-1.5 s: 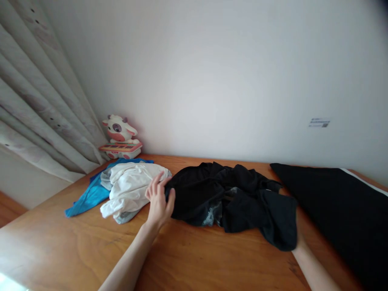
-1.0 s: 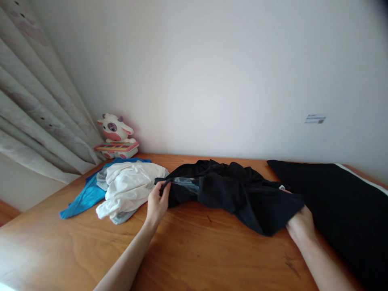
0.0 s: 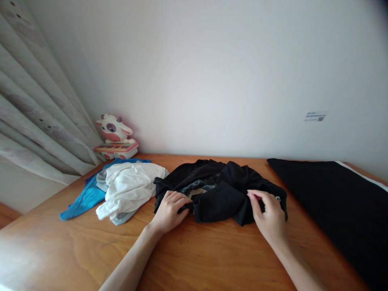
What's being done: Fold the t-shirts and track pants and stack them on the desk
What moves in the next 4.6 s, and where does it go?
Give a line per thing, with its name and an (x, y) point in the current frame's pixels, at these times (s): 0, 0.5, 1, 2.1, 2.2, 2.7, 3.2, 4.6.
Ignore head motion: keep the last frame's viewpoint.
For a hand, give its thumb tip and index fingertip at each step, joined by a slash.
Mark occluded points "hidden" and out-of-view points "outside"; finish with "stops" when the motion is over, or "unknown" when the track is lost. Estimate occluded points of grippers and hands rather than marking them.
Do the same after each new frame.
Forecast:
black t-shirt with patterned panel: (218, 192) (219, 193) (220, 194) (214, 211) (213, 211) (227, 226) (233, 225) (226, 220)
left hand: (185, 205)/(192, 204) (187, 204)/(191, 203) (177, 189)/(181, 198) (196, 210)/(196, 200) (199, 218)/(197, 200) (204, 215)/(209, 207) (191, 200)/(194, 201) (185, 188)/(183, 192)
right hand: (252, 196)/(248, 193) (243, 200)/(241, 199) (280, 189)/(273, 203) (252, 201)/(245, 194) (244, 200)/(242, 194) (244, 219)/(233, 202) (262, 197)/(263, 195) (264, 200)/(261, 194)

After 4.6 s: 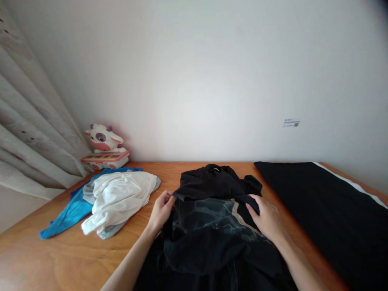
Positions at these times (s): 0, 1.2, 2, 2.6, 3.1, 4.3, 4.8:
black t-shirt with patterned panel: (215, 225) (211, 228) (210, 227) (206, 230) (213, 227) (214, 225) (211, 222)
left hand: (175, 195)/(173, 199) (152, 198)/(148, 182) (136, 191)/(128, 187) (182, 216)/(188, 207) (181, 217)/(187, 213) (174, 212)/(158, 214) (175, 203)/(174, 209)
right hand: (250, 203)/(248, 197) (259, 195)/(265, 196) (278, 197)/(276, 196) (230, 224)/(229, 202) (279, 192)/(285, 191) (250, 206)/(266, 222) (258, 238)/(268, 243)

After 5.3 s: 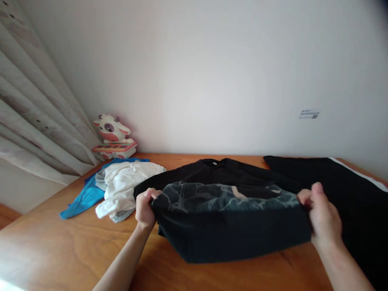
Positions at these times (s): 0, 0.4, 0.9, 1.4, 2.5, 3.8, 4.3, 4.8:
black t-shirt with patterned panel: (226, 207) (221, 216) (214, 226) (212, 221) (219, 222) (217, 221) stops
left hand: (148, 189)/(154, 206) (177, 191)/(179, 200) (183, 194)/(179, 207) (181, 196)/(179, 187) (203, 180)/(199, 173) (200, 172)/(198, 170) (200, 176)/(199, 171) (197, 179)/(198, 174)
right hand: (312, 185)/(301, 205) (258, 197)/(261, 201) (247, 218)/(259, 228) (240, 179)/(239, 172) (234, 176)/(240, 174) (241, 172)/(242, 173) (237, 175)/(236, 168) (235, 180)/(233, 173)

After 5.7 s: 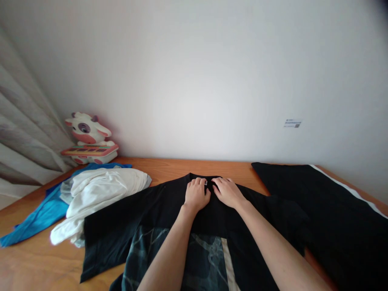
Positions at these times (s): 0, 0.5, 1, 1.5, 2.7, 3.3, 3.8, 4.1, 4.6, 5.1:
black t-shirt with patterned panel: (205, 236) (204, 231) (204, 232) (204, 237) (205, 248) (207, 265) (208, 259) (206, 253) (215, 246) (218, 245)
left hand: (206, 189)/(206, 182) (205, 188)/(205, 175) (187, 191)/(190, 184) (123, 201)/(122, 193) (141, 176)/(140, 172) (172, 192)/(175, 190) (133, 250)/(152, 237) (159, 201)/(165, 197) (179, 193)/(175, 185) (188, 196)/(180, 186)
right hand: (215, 185)/(210, 183) (210, 184)/(210, 177) (237, 195)/(232, 189) (287, 206)/(297, 210) (141, 267)/(154, 219) (187, 210)/(189, 209) (192, 218)/(201, 211) (191, 222)/(194, 206) (191, 221)/(194, 210) (184, 233)/(188, 219)

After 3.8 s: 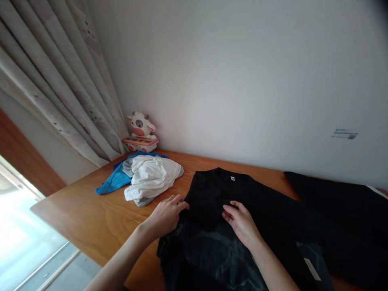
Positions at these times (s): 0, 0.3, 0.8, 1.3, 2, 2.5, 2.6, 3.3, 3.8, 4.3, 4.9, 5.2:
black t-shirt with patterned panel: (236, 238) (234, 235) (240, 235) (244, 235) (241, 229) (238, 229) (239, 229) (240, 228) (233, 228) (238, 229) (237, 229) (233, 227)
left hand: (178, 215)/(190, 210) (196, 185)/(199, 183) (209, 184)/(205, 177) (217, 188)/(209, 179) (228, 199)/(218, 182) (228, 198)/(218, 182) (228, 198)/(219, 182) (228, 198)/(219, 183) (226, 193)/(224, 188) (248, 194)/(241, 198) (232, 200)/(234, 198) (229, 199)/(232, 198)
right hand: (224, 204)/(230, 201) (222, 207)/(223, 196) (222, 207)/(223, 200) (215, 215)/(217, 206) (215, 214)/(214, 221) outside (387, 263)/outside (330, 207)/(331, 202) (271, 246)/(264, 229) (318, 259)/(306, 249) (287, 234)/(284, 240) (257, 201)/(255, 193)

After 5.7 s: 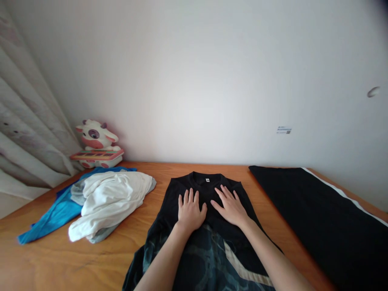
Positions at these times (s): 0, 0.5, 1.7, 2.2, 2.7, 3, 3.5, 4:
left hand: (204, 204)/(198, 193) (195, 194)/(188, 185) (199, 198)/(202, 195) (199, 200)/(202, 192) (175, 214)/(170, 221) (144, 286)/(150, 255) (150, 228)/(153, 233) unknown
right hand: (212, 201)/(215, 189) (214, 196)/(225, 186) (205, 206)/(203, 197) (201, 204)/(202, 192) (235, 215)/(230, 210) (286, 257)/(278, 242) (288, 229)/(279, 232) unknown

